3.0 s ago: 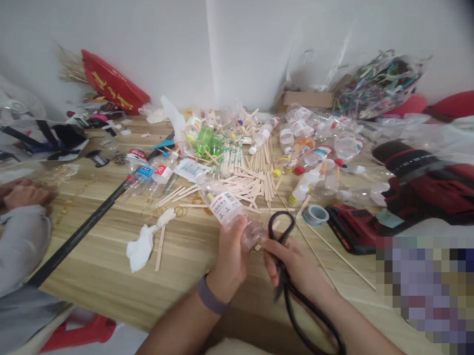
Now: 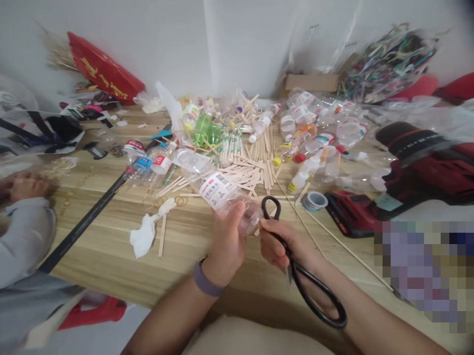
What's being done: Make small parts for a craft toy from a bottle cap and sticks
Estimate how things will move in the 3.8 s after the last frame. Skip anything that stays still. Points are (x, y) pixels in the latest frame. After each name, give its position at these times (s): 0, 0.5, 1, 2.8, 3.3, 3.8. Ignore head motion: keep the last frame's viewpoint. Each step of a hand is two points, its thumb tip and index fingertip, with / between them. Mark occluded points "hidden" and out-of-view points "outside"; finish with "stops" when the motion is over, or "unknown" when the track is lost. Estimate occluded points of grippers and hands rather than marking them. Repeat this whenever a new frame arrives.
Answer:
black loop-handled scissors: (291, 260) (286, 259) (283, 254) (280, 248) (254, 229) (280, 242)
right hand: (258, 219)/(274, 252) (258, 216)/(270, 249) (256, 216)/(267, 246) (255, 211)/(243, 232) (266, 225)/(255, 225) (254, 211)/(251, 234)

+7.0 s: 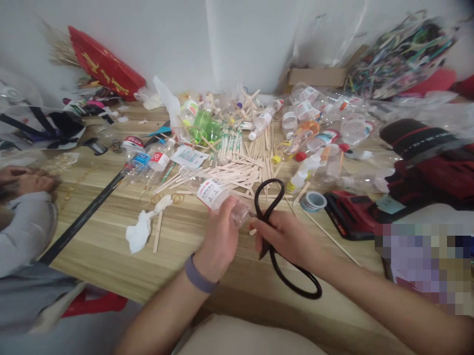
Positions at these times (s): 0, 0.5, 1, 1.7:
clear plastic bottle with red and white label: (218, 198) (220, 191) (199, 188) (229, 192)
black loop-handled scissors: (273, 237) (277, 266) (264, 252) (268, 258)
left hand: (238, 192)/(236, 195) (234, 193)/(242, 193) (212, 179)/(210, 186) (228, 184)/(243, 189)
right hand: (251, 219)/(257, 243) (253, 217)/(243, 243) (266, 240)/(254, 234) (267, 222)/(265, 217)

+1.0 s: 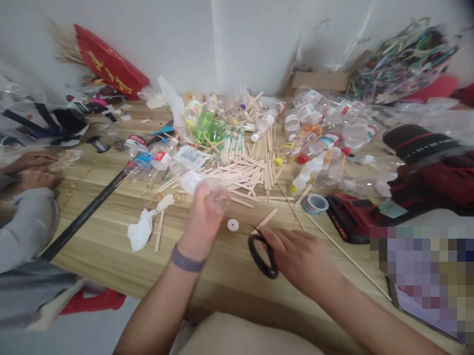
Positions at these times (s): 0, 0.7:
clear plastic bottle with red and white label: (202, 188) (232, 193)
left hand: (216, 180)/(213, 187) (231, 185)/(246, 191)
right hand: (268, 242)/(256, 235) (270, 224)/(267, 219)

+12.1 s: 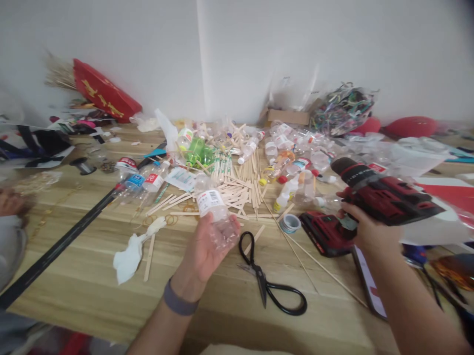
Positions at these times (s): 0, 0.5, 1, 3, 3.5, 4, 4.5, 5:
clear plastic bottle with red and white label: (213, 209) (219, 211) (217, 218) hidden hidden (225, 228) (227, 229) (213, 220)

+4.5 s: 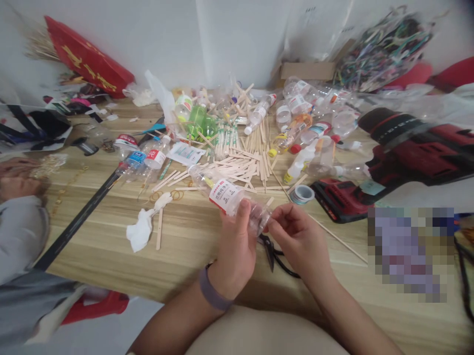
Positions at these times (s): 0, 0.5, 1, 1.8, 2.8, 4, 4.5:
clear plastic bottle with red and white label: (233, 201) (217, 193) (217, 199) (187, 215) (210, 207) (213, 209) (215, 211)
black loop-handled scissors: (270, 250) (270, 250) (272, 249) hidden (276, 239) stops
left hand: (246, 198)/(244, 196) (217, 197)/(226, 192) (216, 196)/(227, 198) (178, 216)/(205, 211) (200, 206)/(213, 197) (220, 211)/(226, 200) (225, 216)/(228, 202)
right hand: (269, 220)/(273, 223) (286, 246)/(264, 225) (276, 256)/(253, 239) unknown

